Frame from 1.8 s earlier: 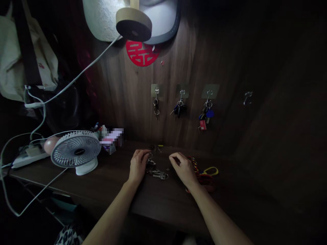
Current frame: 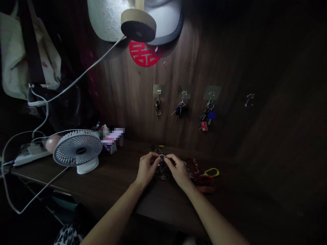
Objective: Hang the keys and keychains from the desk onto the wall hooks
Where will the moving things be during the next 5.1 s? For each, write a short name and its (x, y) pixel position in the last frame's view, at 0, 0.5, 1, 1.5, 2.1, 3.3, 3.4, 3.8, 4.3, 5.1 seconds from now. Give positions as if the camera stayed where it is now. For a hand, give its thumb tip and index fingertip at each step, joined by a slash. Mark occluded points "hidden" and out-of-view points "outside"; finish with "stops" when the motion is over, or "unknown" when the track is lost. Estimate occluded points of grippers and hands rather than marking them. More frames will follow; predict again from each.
keychain with white fob: (161, 165) (161, 163) (167, 139) (181, 115) (183, 116) (179, 116) stops
key with yellow tag: (160, 147) (160, 147) (160, 147) (160, 147) (160, 147) (160, 147) (160, 147) (162, 149) (162, 160) (169, 157)
left hand: (160, 158)/(160, 158) (160, 153)/(160, 154) (168, 125)/(167, 127) (182, 102)/(181, 104) (184, 100)/(182, 102) (157, 143)/(161, 141) (157, 146)/(160, 142) (159, 151)/(162, 149) (159, 160)/(161, 157) (166, 158)/(166, 152)
right hand: (166, 159)/(164, 161) (173, 155)/(170, 155) (175, 158)/(170, 159) (172, 162)/(168, 163) (172, 163)/(168, 164) (172, 163)/(168, 163) (172, 163)/(168, 163) (171, 162)/(168, 164) (171, 162)/(168, 163) (170, 157)/(169, 155)

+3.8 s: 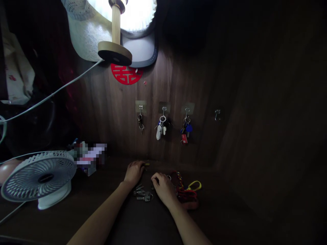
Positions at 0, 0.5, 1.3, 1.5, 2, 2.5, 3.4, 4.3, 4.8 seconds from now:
key with yellow tag: (146, 165) (145, 177) (152, 173) (154, 172) (150, 173) (148, 174) (148, 171) (135, 132) (141, 119)
left hand: (143, 168)/(146, 164) (142, 178)/(144, 174) (147, 176)/(148, 169) (148, 175)/(149, 172) (145, 172)/(145, 173) (148, 172)/(145, 176) (145, 170)/(144, 172) (137, 127)/(134, 125) (142, 115)/(141, 112)
right hand: (155, 179)/(151, 181) (155, 179)/(151, 181) (152, 175)/(151, 172) (153, 172)/(153, 172) (152, 173)/(151, 172) (147, 178)/(147, 175) (150, 175)/(150, 173) (152, 174)/(151, 173) (151, 177)/(149, 176)

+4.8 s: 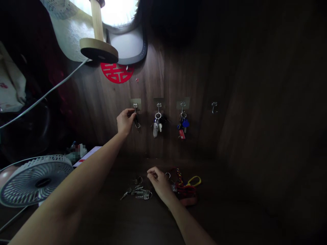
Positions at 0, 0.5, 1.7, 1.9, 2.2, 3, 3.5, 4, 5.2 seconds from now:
small dark key on ring: hidden hidden hidden hidden (153, 185) (156, 182) (147, 178) (148, 177) (143, 175)
left hand: (135, 114)/(135, 111) (137, 119)/(135, 115) (131, 167)/(132, 165) (133, 171)/(135, 170) (136, 177)/(139, 173) (134, 175)/(139, 172) (147, 182)/(149, 180) (144, 179)/(147, 181) (138, 173)/(141, 168)
right hand: (149, 175)/(147, 175) (149, 175)/(147, 175) (148, 174)/(146, 175) (149, 174)/(148, 174) (156, 167)/(156, 167) (156, 178)/(155, 180) (147, 172)/(148, 174) (148, 171)/(149, 172) (146, 173)/(146, 176)

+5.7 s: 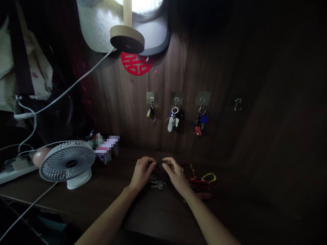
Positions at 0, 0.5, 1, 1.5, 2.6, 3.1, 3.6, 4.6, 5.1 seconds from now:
small dark key on ring: (158, 165) (150, 144) (153, 113) stops
brass keys on ring: hidden (151, 170) (151, 170) (151, 170) (151, 170) (151, 170) (146, 169) (148, 164) (152, 163)
left hand: (154, 163)/(155, 164) (150, 140)/(149, 142) (153, 109)/(151, 108) (154, 108)/(152, 106) (149, 153)/(149, 147) (147, 163)/(148, 158) (148, 167)/(149, 167) (150, 160)/(146, 166) (152, 164)/(150, 161)
right hand: (164, 163)/(163, 162) (167, 162)/(166, 161) (166, 164)/(164, 162) (165, 165)/(163, 164) (166, 166)/(163, 165) (166, 166)/(163, 165) (170, 160)/(167, 160) (148, 168)/(148, 162) (154, 162)/(154, 162)

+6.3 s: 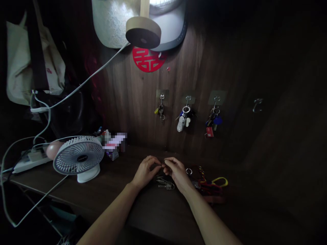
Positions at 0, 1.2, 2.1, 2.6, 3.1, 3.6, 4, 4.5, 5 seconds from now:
brass keys on ring: (163, 166) (161, 166) (158, 116) (159, 110) (160, 113) stops
left hand: (161, 167)/(161, 166) (158, 160)/(158, 161) (158, 111)/(159, 113) (160, 103)/(161, 104) (157, 111)/(159, 107) (152, 139)/(154, 136) (147, 157)/(148, 154) (153, 167)/(154, 167) (171, 192)/(173, 185)

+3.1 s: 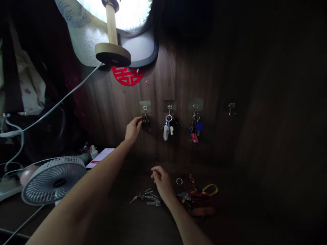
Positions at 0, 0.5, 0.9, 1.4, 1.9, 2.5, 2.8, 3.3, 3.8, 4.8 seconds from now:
bunch of silver keys: (148, 197) (148, 197) (148, 197) (148, 197) (154, 202) (140, 186) (138, 186) (141, 186) (144, 183) (136, 193)
left hand: (141, 122)/(143, 118) (138, 151)/(140, 148) (133, 171)/(135, 168) (139, 182)/(141, 182) (158, 209)/(161, 200) (145, 180)/(144, 178) (139, 174)/(140, 176) (141, 176)/(142, 180) (142, 180)/(143, 178) (131, 167)/(131, 171)
right hand: (154, 172)/(151, 171) (155, 172)/(153, 171) (155, 172)/(153, 172) (157, 171)/(156, 171) (157, 171)/(156, 170) (155, 172)/(154, 171) (145, 181)/(144, 174) (147, 177)/(145, 176) (147, 174)/(146, 175) (149, 173)/(149, 175)

